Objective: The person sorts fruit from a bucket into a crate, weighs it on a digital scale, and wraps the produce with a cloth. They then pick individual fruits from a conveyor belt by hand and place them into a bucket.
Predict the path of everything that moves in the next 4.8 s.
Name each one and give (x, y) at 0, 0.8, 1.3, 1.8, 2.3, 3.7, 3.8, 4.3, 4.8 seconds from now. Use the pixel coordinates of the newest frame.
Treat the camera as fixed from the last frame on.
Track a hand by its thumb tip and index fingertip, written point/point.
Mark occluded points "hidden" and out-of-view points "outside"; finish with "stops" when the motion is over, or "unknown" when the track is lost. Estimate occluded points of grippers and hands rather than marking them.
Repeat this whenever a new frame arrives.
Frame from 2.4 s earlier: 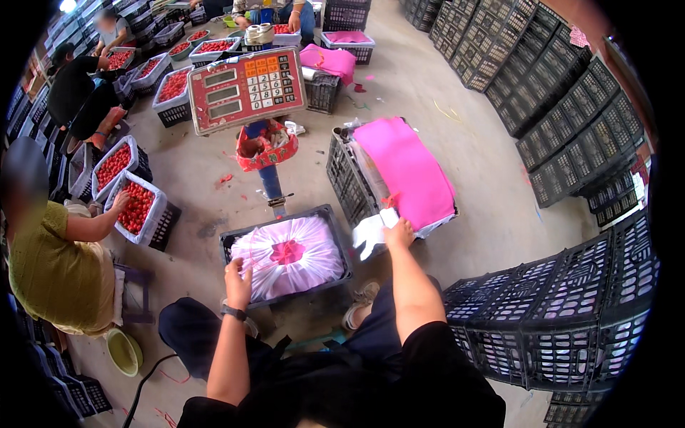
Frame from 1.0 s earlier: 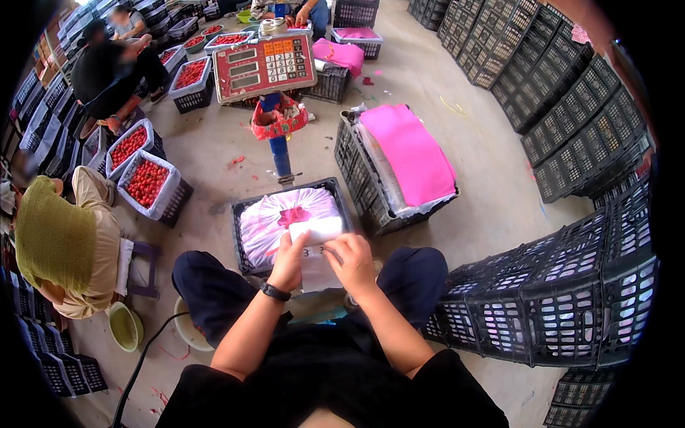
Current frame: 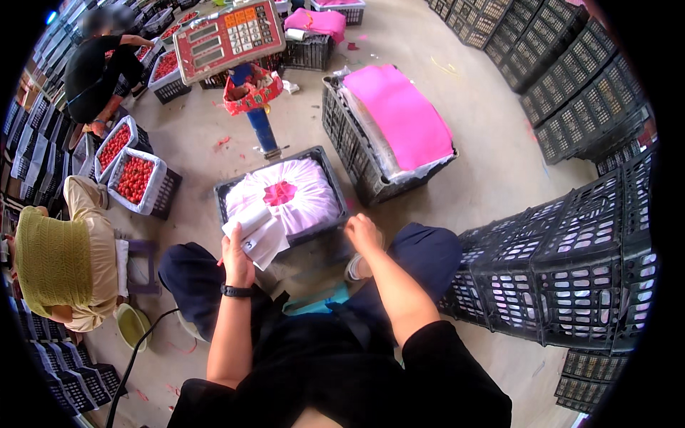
white roll of number labels: (257, 234) (271, 258) (272, 257) (271, 258) (278, 259) (373, 182) (381, 175) stops
black crate with white cloth-wrapped fruit: (280, 199) (280, 199) (280, 199) (280, 199) (280, 199) (280, 199) (280, 199) (285, 215) (287, 241)
left hand: (235, 225)/(239, 221) (245, 249)/(247, 243) (246, 249)/(248, 243) (245, 252)/(248, 246) (253, 253)/(255, 247) (239, 224)/(242, 222) (221, 210)/(220, 208) (235, 233)/(227, 235) (216, 264)/(207, 267)
right hand: (346, 230)/(349, 229) (343, 225)/(347, 222) (338, 225)/(348, 219) (345, 228)/(358, 217) (334, 224)/(349, 215) (381, 174)/(385, 162) (354, 185)/(357, 168) (340, 194)/(349, 188) (362, 216)/(375, 210)

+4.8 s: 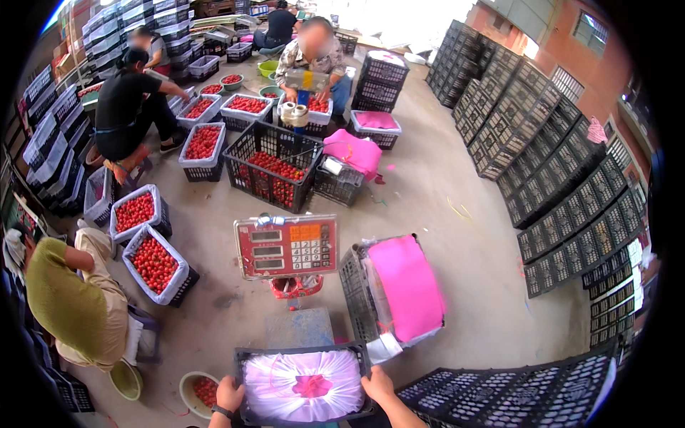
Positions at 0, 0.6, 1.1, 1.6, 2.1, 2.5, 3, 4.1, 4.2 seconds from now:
black crate with white cloth-wrapped fruit: (303, 385) outside outside hidden hidden hidden hidden hidden hidden
left hand: (242, 387)/(233, 386) outside outside unknown
right hand: (362, 378)/(372, 373) outside outside unknown

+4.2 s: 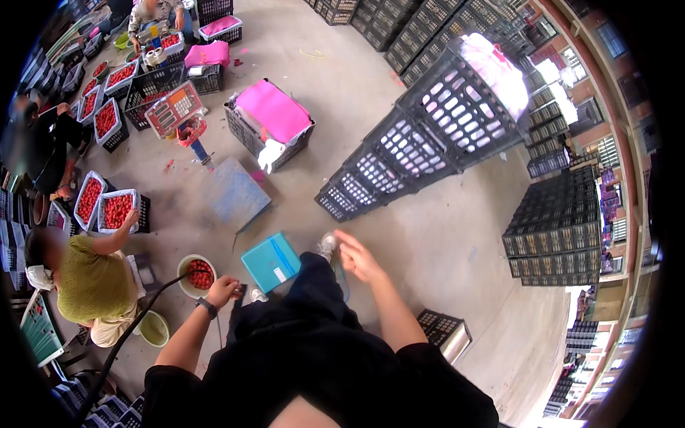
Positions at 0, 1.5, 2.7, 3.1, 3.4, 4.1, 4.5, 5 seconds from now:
left hand: (236, 283)/(238, 282) (229, 331)/(232, 332) (275, 373)/(278, 371) (262, 351)/(271, 358) (260, 352)/(270, 354) (269, 364)/(279, 359) (272, 370)/(281, 366) (264, 385)/(270, 379)
right hand: (343, 246)/(335, 235) (399, 203)/(405, 188) (341, 275)/(346, 280) (309, 296)/(315, 299) (302, 292)/(309, 295) (304, 274)/(310, 278) (298, 274)/(303, 278) (285, 283)/(290, 285)

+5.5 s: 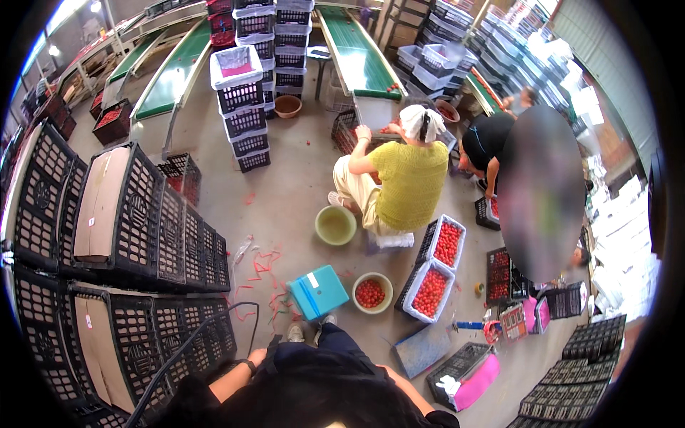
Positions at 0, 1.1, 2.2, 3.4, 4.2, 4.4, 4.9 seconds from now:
left hand: (270, 348)/(277, 351) (258, 266)/(259, 262) (266, 179)/(259, 184) (292, 126)/(285, 129) (313, 111)/(312, 117) (326, 113)/(326, 117) (339, 122)/(339, 125)
right hand: (373, 368)/(367, 371) (317, 304)/(310, 306) (323, 209)/(321, 214) (334, 150)/(327, 152) (348, 103)/(352, 104) (340, 98)/(348, 96) (336, 94)/(344, 93)

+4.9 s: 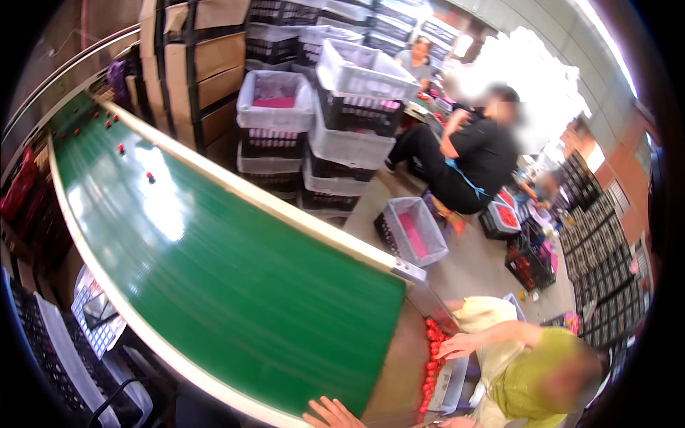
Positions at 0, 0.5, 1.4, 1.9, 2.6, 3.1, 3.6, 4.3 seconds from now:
brown plastic bowl: outside outside outside (200, 423) (207, 421) (175, 397) (214, 403) (247, 421)
left hand: (303, 393)/(300, 387) (306, 401)/(303, 395) outside (215, 416)/(200, 404) (203, 402)/(200, 399) (155, 408)/(145, 397) outside/(171, 412) (193, 414)/(197, 403)
right hand: outside/(309, 417) outside/(313, 413) (339, 402)/(341, 394) (350, 399)/(349, 392) (342, 399)/(341, 393) (333, 403)/(334, 399) (334, 393)/(336, 388) (323, 409)/(311, 406)

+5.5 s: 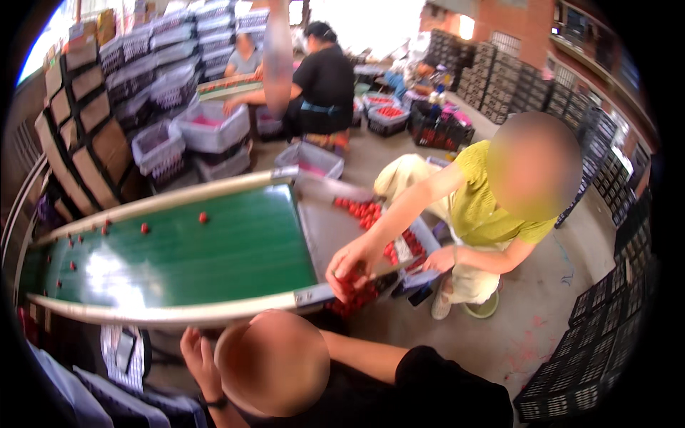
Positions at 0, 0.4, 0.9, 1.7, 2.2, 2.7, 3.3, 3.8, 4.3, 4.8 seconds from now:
small red fruit: (105, 230) (105, 230) (105, 230) (105, 230) (105, 230) (105, 230) (105, 230) (154, 219) (132, 229) hidden
small red fruit: (108, 223) (108, 223) (108, 223) (108, 223) (108, 223) (108, 223) (108, 223) (108, 223) (167, 217) hidden
left hand: (202, 343)/(190, 330) (186, 337)/(178, 326) unknown
right hand: (265, 341)/(258, 328) (334, 340)/(331, 337) (321, 340)/(319, 326) (286, 300)/(284, 294) (269, 219)/(264, 201) (215, 221)/(209, 213) (159, 223)/(153, 215) (176, 203)/(177, 200) (166, 212)/(170, 221) (225, 351)/(219, 351)

